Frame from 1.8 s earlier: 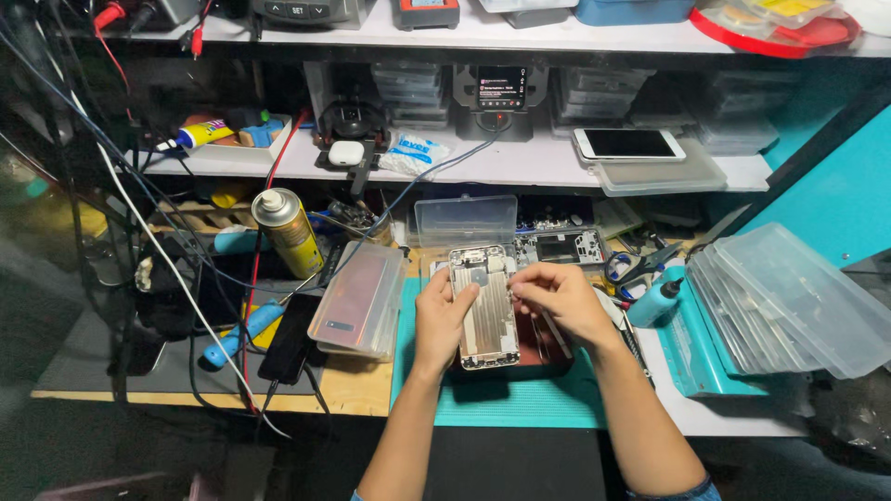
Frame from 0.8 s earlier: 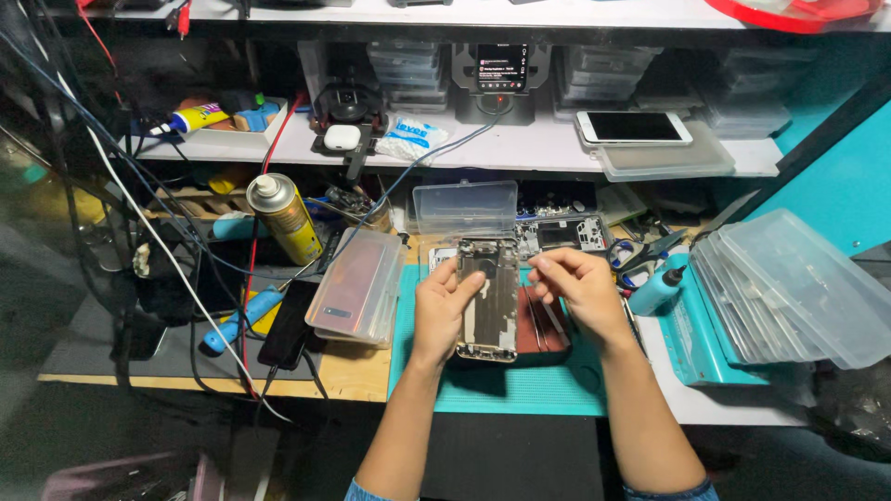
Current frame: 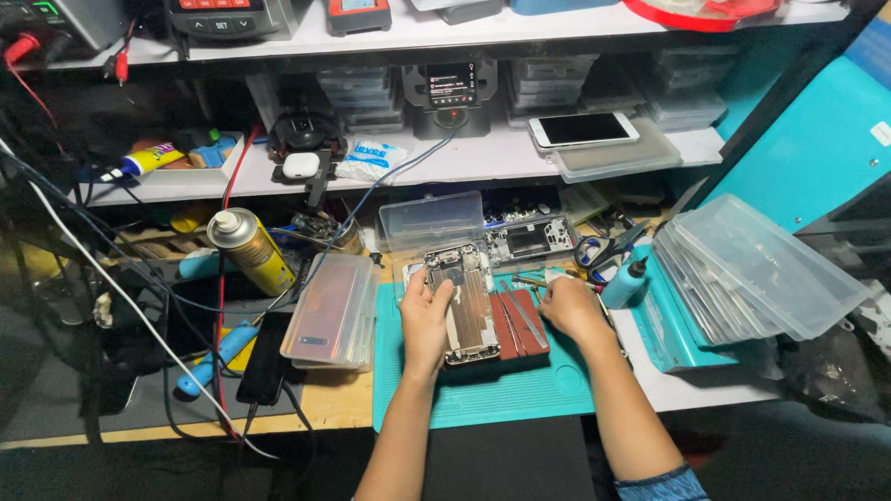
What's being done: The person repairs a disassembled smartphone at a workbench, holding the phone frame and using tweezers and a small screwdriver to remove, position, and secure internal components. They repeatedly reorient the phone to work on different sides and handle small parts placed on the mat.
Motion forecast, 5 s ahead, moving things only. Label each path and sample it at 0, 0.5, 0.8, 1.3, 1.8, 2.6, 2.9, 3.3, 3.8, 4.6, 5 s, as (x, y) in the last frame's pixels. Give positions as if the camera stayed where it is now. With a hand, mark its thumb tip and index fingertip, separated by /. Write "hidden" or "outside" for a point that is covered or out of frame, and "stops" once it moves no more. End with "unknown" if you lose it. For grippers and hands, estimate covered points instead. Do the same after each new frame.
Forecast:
silver smartphone frame: (462, 303) (451, 301) (436, 291) (412, 280) (433, 275) (481, 289) (505, 301) (466, 286) (465, 276) stops
slim brass-handled pry tool: (557, 284) (554, 254) (523, 276) (520, 256) (514, 259) (548, 247) (554, 238) (548, 244) (486, 287) (475, 300) (471, 309)
left hand: (449, 284)/(444, 263) (431, 288)/(425, 265) (408, 285)/(407, 274) (380, 282)/(379, 268) (398, 285)/(405, 267) (411, 283)/(432, 263) (467, 311)/(483, 297) (448, 294)/(461, 276) (449, 288)/(455, 265) (431, 278)/(449, 256) (433, 280)/(451, 256)
right hand: (539, 307)/(549, 303) (558, 253)/(561, 249) (527, 279)/(527, 270) (533, 260)/(519, 254) (505, 269)/(501, 273) (526, 257)/(527, 259) (529, 251)/(529, 255) (553, 228)/(526, 230) (479, 292)/(479, 279) (473, 305)/(471, 292) (467, 313)/(467, 299)

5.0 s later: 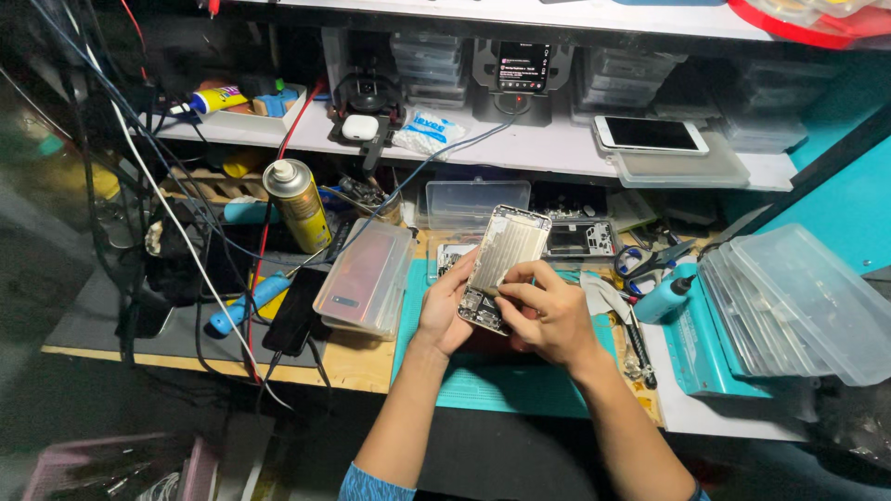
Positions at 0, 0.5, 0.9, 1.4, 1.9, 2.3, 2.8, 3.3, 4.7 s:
left hand: (467, 265)/(489, 244) (467, 265)/(489, 244) (468, 264)/(489, 242) (471, 263)/(496, 246) (468, 259)/(492, 241) (467, 258)/(495, 240) (466, 258)/(494, 247) (464, 262)/(499, 256) (480, 254)/(511, 251)
right hand: (501, 302)/(503, 289) (501, 302)/(503, 290) (502, 300)/(504, 288) (497, 298)/(501, 288) (495, 299)/(495, 286) (497, 299)/(493, 283) (500, 292)/(491, 283) (501, 295)/(494, 287) (516, 285)/(507, 286)

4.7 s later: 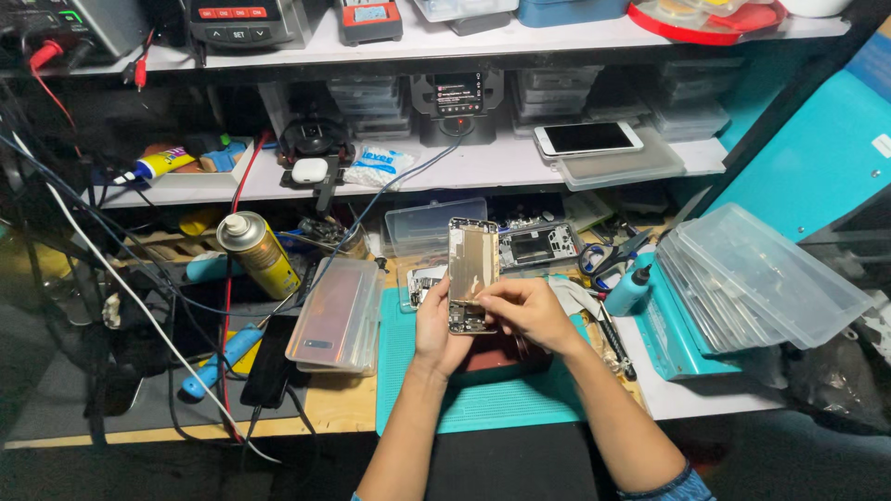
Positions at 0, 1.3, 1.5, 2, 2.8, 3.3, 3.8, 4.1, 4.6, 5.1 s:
silver smartphone frame: (472, 274) (441, 277) (409, 281) (396, 296) (402, 293) (451, 280) (462, 283) stops
slim brass-handled pry tool: (487, 302) (508, 294) (500, 293) (468, 256) (472, 247) (481, 305) (475, 323) stops
left hand: (446, 275)/(475, 267) (415, 280)/(443, 265) (392, 284)/(404, 263) (378, 302)/(392, 276) (370, 290)/(405, 267) (419, 269)/(448, 257) (431, 273)/(461, 266) (431, 274)/(461, 267) (432, 271)/(462, 262) (434, 269)/(477, 256)
right hand: (485, 300)/(477, 302) (506, 285)/(490, 284) (499, 285)/(482, 269) (461, 261)/(455, 258) (461, 251)/(463, 251) (483, 311)/(481, 302) (468, 327)/(466, 319) stops

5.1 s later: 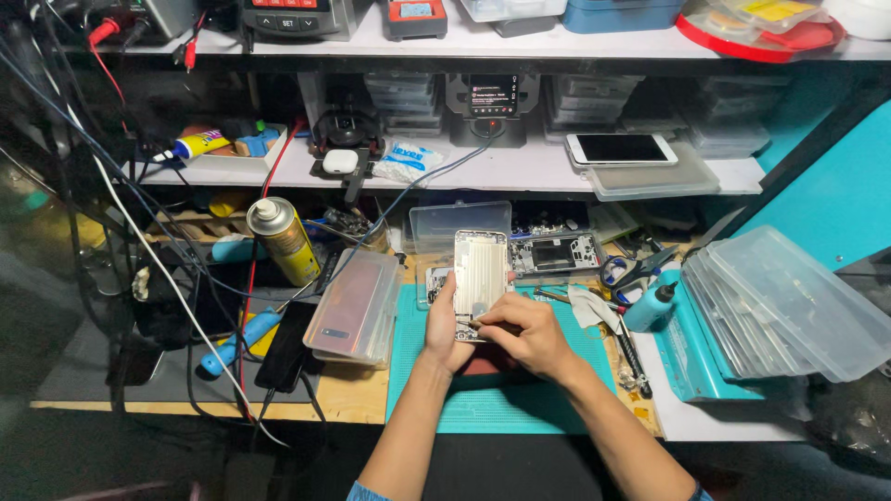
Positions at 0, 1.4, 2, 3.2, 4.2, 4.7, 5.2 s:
right hand: (484, 330)/(482, 321) (483, 331)/(482, 321) (484, 330)/(479, 319) (490, 320)/(483, 317) (491, 317)/(486, 310) (490, 316)/(486, 310) (492, 308)/(486, 308)

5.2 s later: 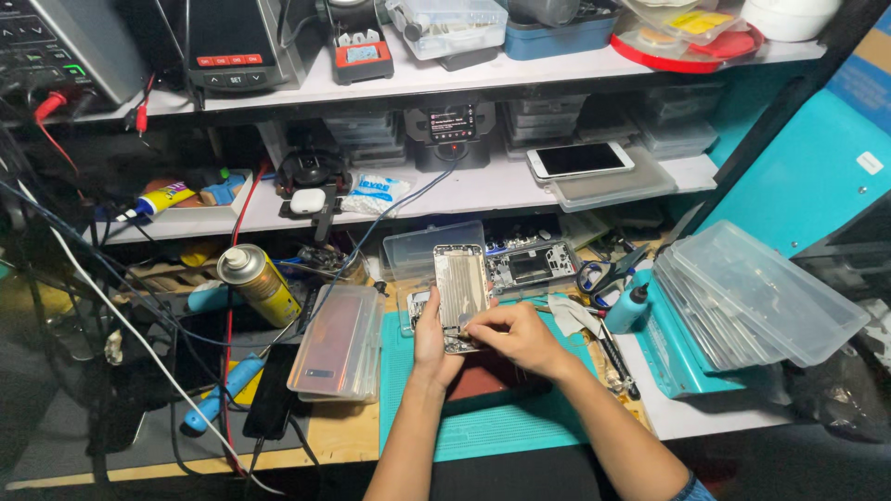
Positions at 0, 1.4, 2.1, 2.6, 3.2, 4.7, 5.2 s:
silver smartphone frame: (462, 298) (450, 297) (392, 311) (377, 314) (392, 308) (460, 356) (456, 348)
slim brass-handled pry tool: (482, 328) (474, 334) (473, 295) (463, 278) (469, 269) (506, 272) (548, 270)
left hand: (433, 285)/(471, 272) (418, 289)/(458, 273) (364, 310)/(392, 284) (349, 317)/(374, 288) (365, 310)/(390, 287) (433, 304)/(492, 305) (429, 305)/(488, 311)
right hand: (474, 328)/(469, 328) (471, 339)/(462, 331) (468, 293)/(453, 274) (451, 281)/(450, 277) (458, 275)/(462, 276) (506, 277)/(492, 285) (536, 268)/(524, 270)

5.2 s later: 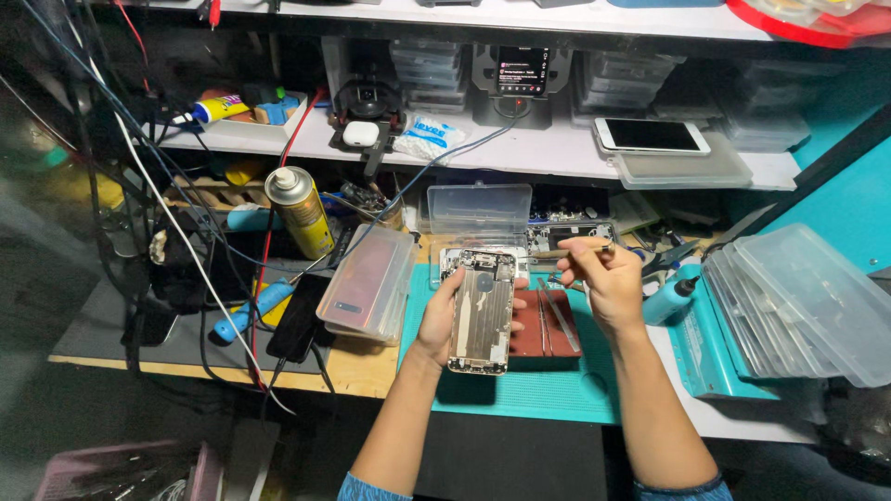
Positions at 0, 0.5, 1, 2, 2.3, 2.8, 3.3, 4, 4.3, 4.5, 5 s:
silver smartphone frame: (482, 312) (481, 322) (480, 328) (488, 325) (504, 325) stops
slim brass-handled pry tool: (592, 249) (528, 280) (522, 281) (526, 280) (539, 278) (539, 279) (545, 281) (532, 280) (542, 280) stops
left hand: (461, 265)/(521, 280) (458, 263)/(515, 286) (461, 268)/(515, 290) (472, 267)/(524, 294) (488, 264)/(540, 296) (490, 265)/(540, 298) (490, 267)/(539, 300) (480, 269)/(526, 298) (488, 270)/(535, 306) stops
right hand: (579, 245)/(565, 245) (520, 284)/(520, 274) (514, 285)/(514, 270) (514, 279)/(518, 272) (527, 282)/(532, 270) (531, 283)/(533, 272) (533, 283)/(534, 272) (521, 280)/(519, 276) (529, 279)/(524, 282) stops

